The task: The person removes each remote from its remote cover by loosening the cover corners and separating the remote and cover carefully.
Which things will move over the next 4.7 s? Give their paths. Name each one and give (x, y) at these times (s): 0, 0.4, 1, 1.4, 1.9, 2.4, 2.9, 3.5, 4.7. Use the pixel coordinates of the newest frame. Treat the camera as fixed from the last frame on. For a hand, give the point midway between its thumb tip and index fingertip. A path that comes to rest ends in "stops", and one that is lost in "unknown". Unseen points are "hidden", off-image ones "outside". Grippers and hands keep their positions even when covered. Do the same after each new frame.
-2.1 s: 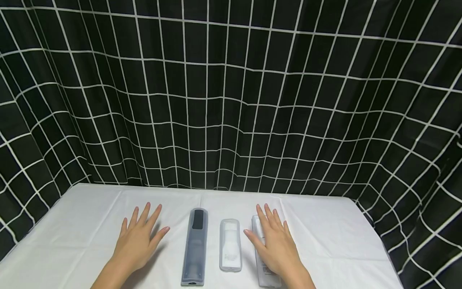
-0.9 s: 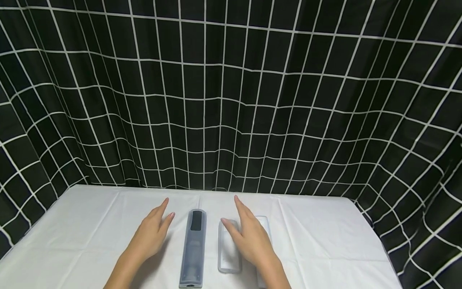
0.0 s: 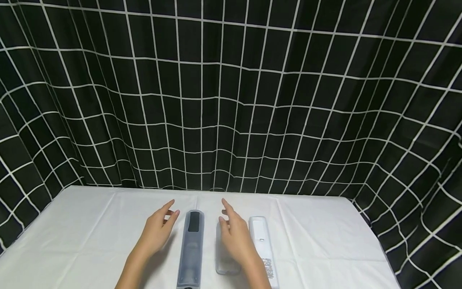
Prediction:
left hand: (191, 199) (196, 207) (199, 212) (201, 217) (202, 221) (201, 222) (203, 219) (204, 217) (202, 204)
right hand: (233, 202) (227, 208) (219, 215) (216, 220) (214, 228) (213, 231) (214, 228) (219, 219) (218, 208)

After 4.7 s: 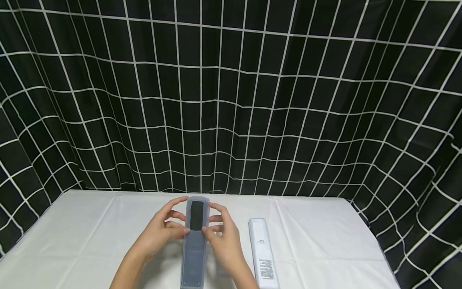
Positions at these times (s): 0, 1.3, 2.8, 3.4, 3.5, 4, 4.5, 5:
left hand: (202, 206) (204, 199) (205, 209) (201, 216) (201, 216) (202, 214) (202, 213) (204, 210)

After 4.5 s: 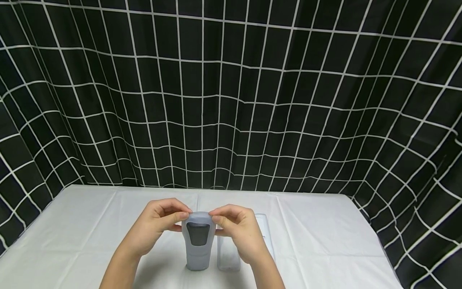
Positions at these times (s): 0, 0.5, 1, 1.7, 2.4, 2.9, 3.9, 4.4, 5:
black remote control: (199, 244) (199, 244) (198, 242) (198, 239) (198, 236) (198, 233) stops
long translucent remote cover: (199, 247) (199, 246) (198, 246) (198, 242) (198, 239) (198, 236) stops
left hand: (204, 208) (205, 206) (205, 204) (203, 199) (200, 202) (200, 200) (202, 199) stops
right hand: (223, 210) (224, 206) (223, 204) (225, 200) (226, 200) (224, 204) (225, 208) (225, 208) (228, 200)

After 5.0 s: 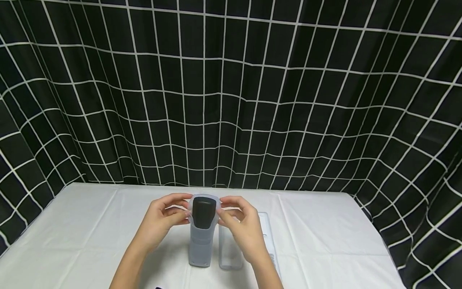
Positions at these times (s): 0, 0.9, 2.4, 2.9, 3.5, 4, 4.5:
black remote control: (202, 233) (206, 233) (211, 213) (212, 210) (208, 211) (208, 215) (206, 218)
long translucent remote cover: (202, 234) (206, 236) (208, 214) (208, 212) (205, 212) (204, 217) (203, 219)
left hand: (205, 200) (211, 201) (215, 209) (215, 211) (211, 211) (209, 215) (205, 213)
right hand: (230, 200) (225, 201) (251, 192) (251, 192) (246, 195) (242, 201) (245, 210)

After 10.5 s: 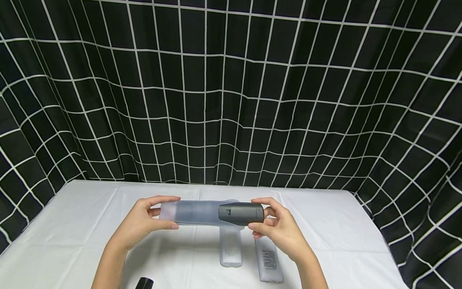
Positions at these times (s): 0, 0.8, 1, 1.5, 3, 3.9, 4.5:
black remote control: (220, 213) (222, 213) (222, 213) (224, 213) (233, 211) (240, 211) (243, 209)
long translucent remote cover: (202, 213) (200, 213) (200, 213) (200, 213) (209, 218) (216, 223) (218, 220)
left hand: (194, 205) (191, 205) (191, 205) (191, 205) (202, 209) (212, 216) (211, 214)
right hand: (259, 207) (261, 207) (261, 207) (262, 207) (269, 194) (276, 190) (280, 188)

